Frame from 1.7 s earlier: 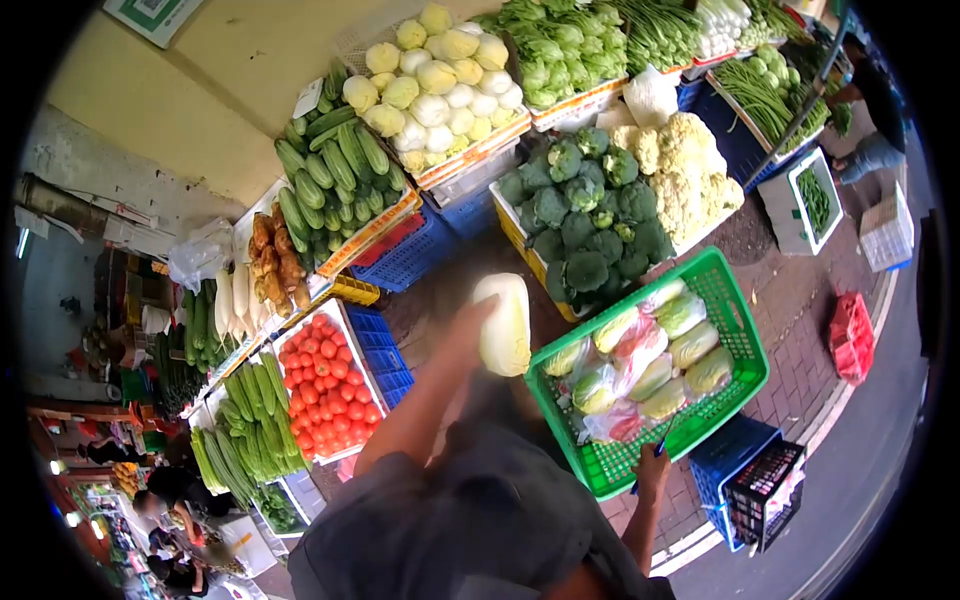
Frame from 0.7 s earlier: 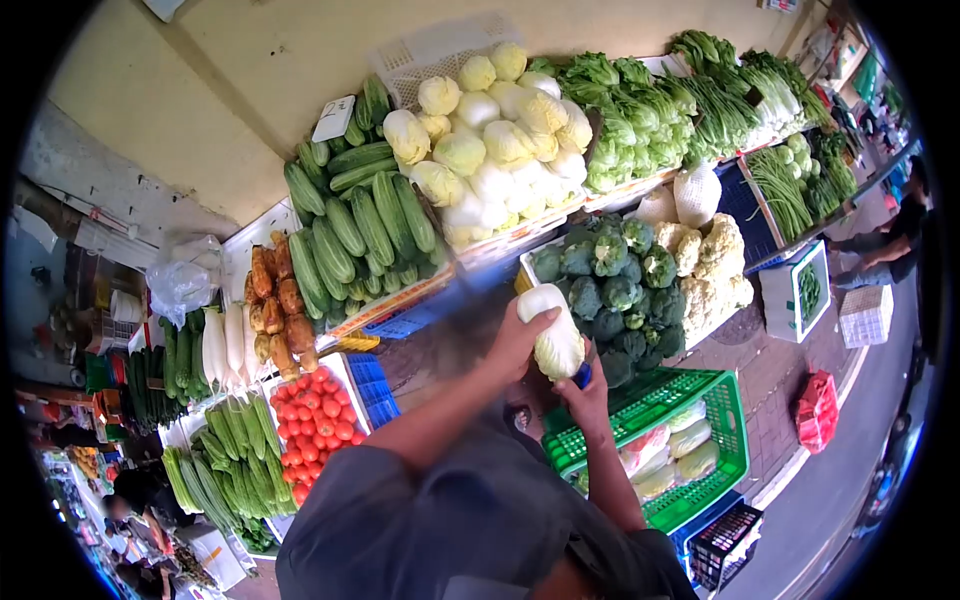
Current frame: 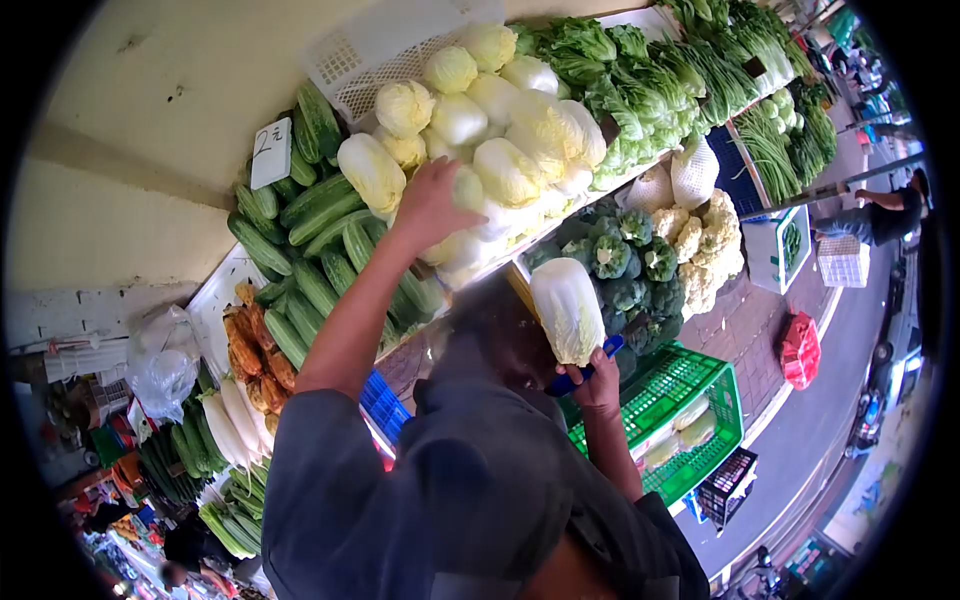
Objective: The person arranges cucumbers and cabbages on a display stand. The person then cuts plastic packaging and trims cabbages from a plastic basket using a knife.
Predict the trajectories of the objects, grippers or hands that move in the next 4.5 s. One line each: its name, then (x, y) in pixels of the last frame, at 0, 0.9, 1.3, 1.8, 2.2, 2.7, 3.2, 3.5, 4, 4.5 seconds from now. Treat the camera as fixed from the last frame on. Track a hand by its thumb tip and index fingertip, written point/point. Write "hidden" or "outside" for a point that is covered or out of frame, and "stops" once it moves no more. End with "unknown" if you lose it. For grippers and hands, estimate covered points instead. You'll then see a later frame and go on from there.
pale napa cabbage: (567, 310) (549, 268) (537, 214) (484, 173) (484, 171) (487, 172) (471, 162) stops
blue-handled knife: (588, 364) (580, 313) (576, 260) (527, 192) (528, 192) (539, 193) (550, 197) (599, 289) (655, 443) (616, 466)
green-tinged napa cabbage: (462, 189) (458, 197) (455, 193) (446, 198) (470, 217) (458, 204) stops
left hand: (478, 218)/(455, 163) (485, 237)/(478, 190) (497, 227)/(473, 184) (481, 223)/(456, 185) (446, 175)/(429, 156) (399, 137)/(397, 133) (409, 119)/(401, 114) (453, 144)/(446, 128) (448, 134)/(437, 122) (447, 127)/(438, 126)
right hand: (597, 353)/(585, 325) (583, 298)/(568, 278) (566, 241)/(561, 216) (497, 200)/(513, 167) (501, 198)/(519, 170) (505, 199)/(521, 175) (518, 205)/(538, 180) (583, 284)/(584, 281) (650, 437)/(647, 445) (607, 469)/(611, 468)

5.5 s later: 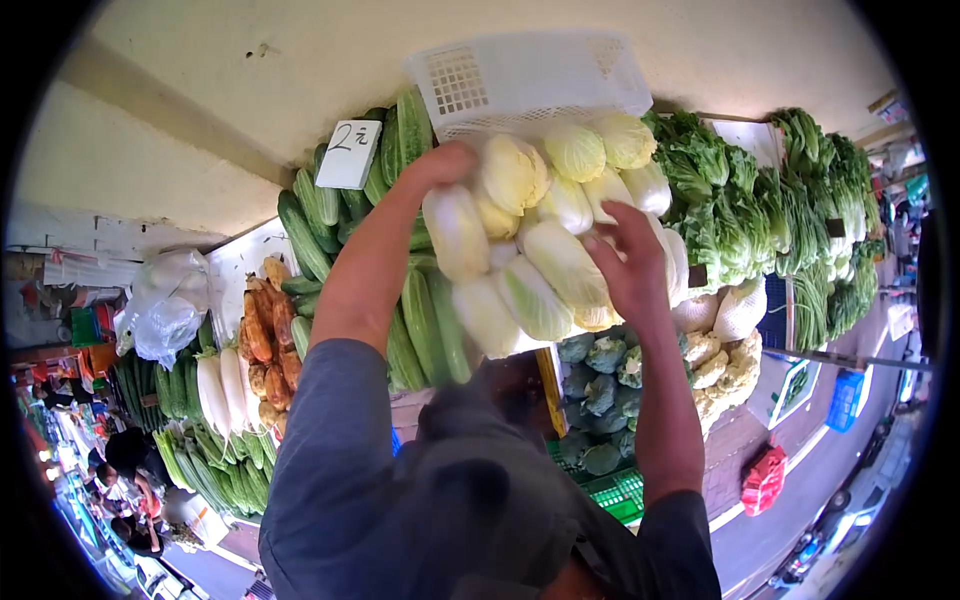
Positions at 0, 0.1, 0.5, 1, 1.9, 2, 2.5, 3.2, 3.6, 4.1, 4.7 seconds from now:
pale napa cabbage: (567, 270) (567, 270) (567, 270) (567, 270) (567, 270) (567, 270) (567, 270) (567, 270) (567, 270) (567, 270) (551, 253)
yellow-white napa cabbage: (456, 231) (456, 231) (456, 231) (456, 231) (456, 231) (456, 231) (456, 231) (456, 231) (456, 231) (456, 231) (434, 222)
yellow napa cabbage: (511, 172) (511, 172) (504, 164) (511, 173) (511, 183) (511, 181) (519, 193) (517, 189) (510, 175) stops
left hand: (472, 163)/(473, 167) (472, 169)/(474, 173) (473, 173)/(478, 174) (475, 179)/(476, 182) (491, 143)/(494, 150) (502, 147)/(491, 150) (507, 150)/(497, 145) (504, 145)/(494, 145) (497, 149)/(493, 136) (471, 152)/(471, 148) (452, 243)/(410, 212)
right hand: (589, 247)/(608, 210) (527, 194)/(550, 155) (494, 195)/(521, 148) (512, 203)/(537, 159) (507, 217)/(534, 170) (510, 210)/(534, 168) (569, 175)/(584, 151) (567, 176)/(589, 151) (509, 199)/(537, 158) (511, 221)/(529, 176) (540, 265)/(562, 212)

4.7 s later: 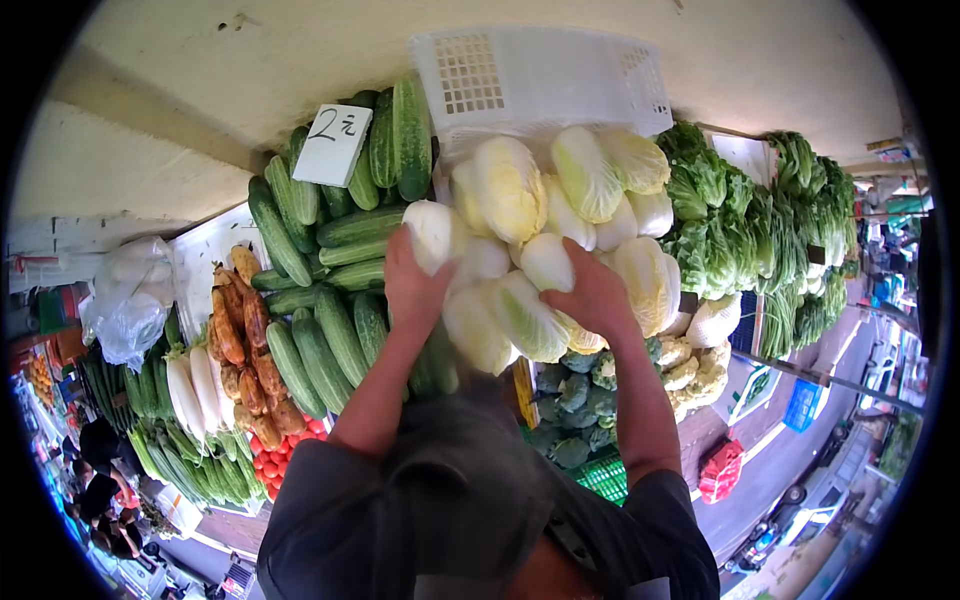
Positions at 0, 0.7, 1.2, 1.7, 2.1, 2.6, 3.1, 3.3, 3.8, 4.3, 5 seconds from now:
pale napa cabbage: (555, 279) (560, 291) (575, 246) (553, 166) (557, 175) stops
green-tinged napa cabbage: (526, 316) (526, 316) (526, 316) (526, 316) (525, 303) (521, 294) (515, 284) (522, 294) (522, 294) (522, 294) (530, 299)
yellow-white napa cabbage: (432, 237) (454, 206) (458, 206) (460, 216) stops
left hand: (450, 261)/(405, 224) (481, 226)/(425, 198) (473, 216)/(425, 197) (462, 222)/(420, 206) (455, 308)/(441, 292) (490, 321)/(451, 294) (482, 324)/(450, 297) (481, 324)/(450, 298) (486, 330)/(453, 298) (478, 320)/(467, 301) (498, 306)/(497, 269)
right hand: (548, 299)/(573, 240) (557, 312)/(583, 258) (563, 264)/(602, 221) (540, 196)/(580, 154) (522, 334)/(542, 289) (515, 324)/(539, 285) (503, 324)/(526, 289) (505, 361)/(530, 331) (488, 372)/(500, 358) (541, 345)/(559, 332) (576, 323)/(575, 327)

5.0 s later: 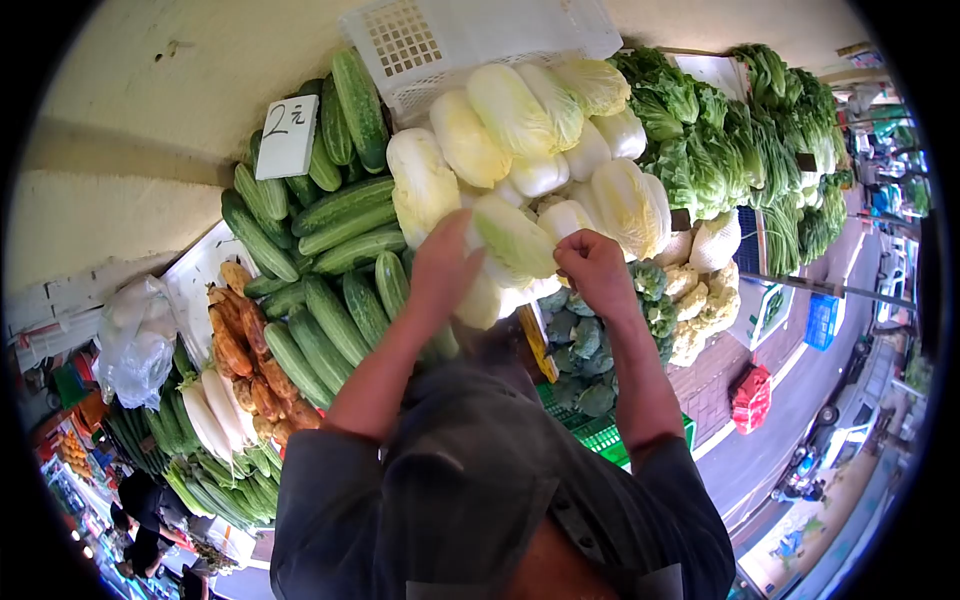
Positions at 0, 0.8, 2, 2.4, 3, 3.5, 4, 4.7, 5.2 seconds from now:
single cabbage leaf: hidden (528, 189) (604, 357) (649, 461) (585, 580) hidden hidden hidden hidden
large napa cabbage: hidden hidden hidden hidden (608, 509) (598, 487) (594, 477) (628, 516) (632, 522)
clear plastic bag with red print: hidden hidden hidden (569, 469) (569, 469) (569, 469) (574, 475) (604, 500) (593, 492)
left hand: (477, 253)/(467, 216) (492, 210)/(489, 198) (580, 386)/(564, 379) (614, 425)/(610, 412) (626, 470)/(625, 459) (587, 439)/(581, 427) (577, 442)/(571, 431) (616, 505)/(611, 493) (634, 508)/(625, 500)
right hand: (559, 253)/(560, 259) (542, 271)/(550, 252) (604, 379)/(598, 369) (639, 468)/(633, 464) (573, 579)/(568, 577) (575, 486)/(580, 487) (576, 473)/(579, 476) (610, 511)/(607, 501) (611, 522)/(610, 517)

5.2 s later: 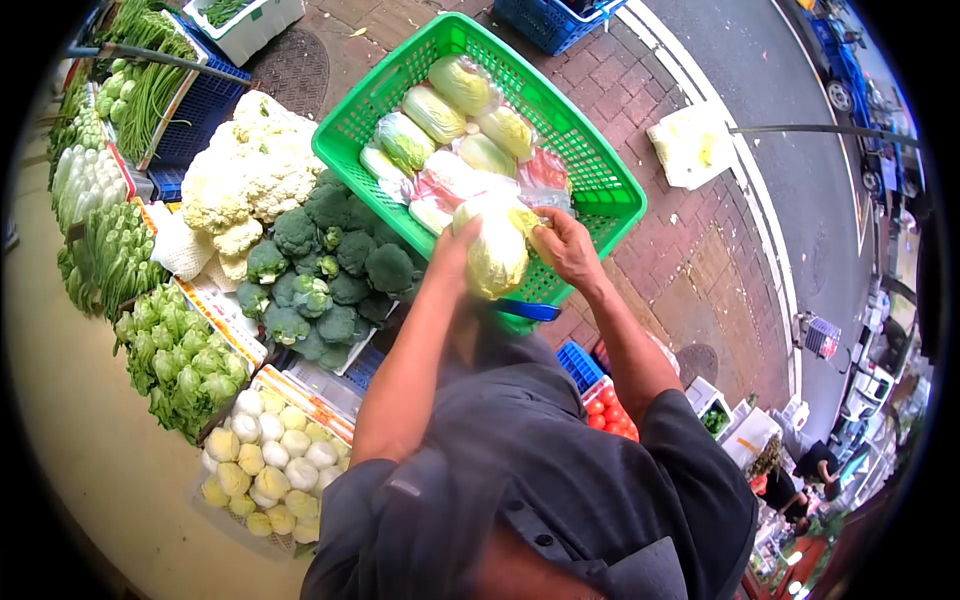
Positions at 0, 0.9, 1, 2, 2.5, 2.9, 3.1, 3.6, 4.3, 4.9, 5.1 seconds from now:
large napa cabbage: (492, 247) (346, 267) (327, 287) (372, 375) (360, 310) (367, 304) (370, 309) (367, 336) (406, 345) (389, 347) (385, 353)
bunch of outer cabbage leaves: hidden (426, 275) (405, 298) (447, 172) (431, 278) (441, 317) (446, 314) (445, 270) (539, 230) (757, 161) (746, 148)
left hand: (479, 216)/(487, 208) (285, 267)/(334, 206) (274, 279)/(312, 216) (332, 341)/(379, 318) (302, 318)/(341, 264) (316, 324)/(348, 268) (319, 332)/(343, 266) (332, 351)/(354, 278) (372, 324)/(416, 289) (349, 327)/(392, 305) (342, 336)/(383, 310)
right hand: (538, 229)/(536, 218) (434, 300)/(418, 266) (405, 333)/(394, 281) (468, 165)/(458, 166) (455, 285)/(449, 259) (432, 327)/(429, 308) (436, 322)/(436, 311) (488, 263)/(484, 254) (554, 243)/(554, 237) (761, 175)/(769, 169) (720, 171)/(729, 165)

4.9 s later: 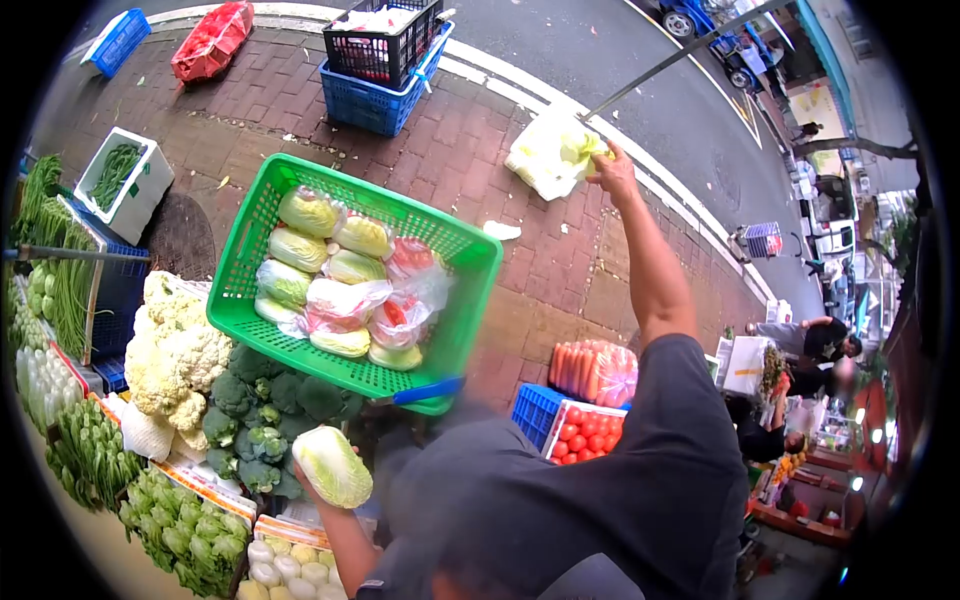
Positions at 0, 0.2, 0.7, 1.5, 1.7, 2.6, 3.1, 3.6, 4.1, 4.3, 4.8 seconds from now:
large napa cabbage: (333, 466) (333, 472) (329, 482) outside outside outside stops
clear plastic bag with red print: (405, 315) (405, 315) (405, 315) (405, 315) (405, 315) (405, 315) (405, 315) (383, 326) (386, 307) stops
small pale napa cabbage: (339, 340) (339, 340) (339, 340) (339, 340) (339, 340) (339, 340) (339, 340) (339, 340) (333, 341) (330, 343) (320, 341)
left hand: (290, 462)/(319, 431) (288, 470)/(314, 438) (294, 507)/(300, 478) outside outside outside outside/(321, 590) (312, 525)/(314, 518) (334, 482)/(336, 478) (343, 493)/(346, 490) (343, 490)/(345, 484)
right hand: (591, 158)/(600, 147) (552, 178)/(561, 166) (433, 269)/(429, 255) outside outside outside (309, 541)/(296, 527) (403, 319)/(409, 298) (349, 348)/(354, 332) (333, 341)/(341, 333) (320, 335)/(328, 330)

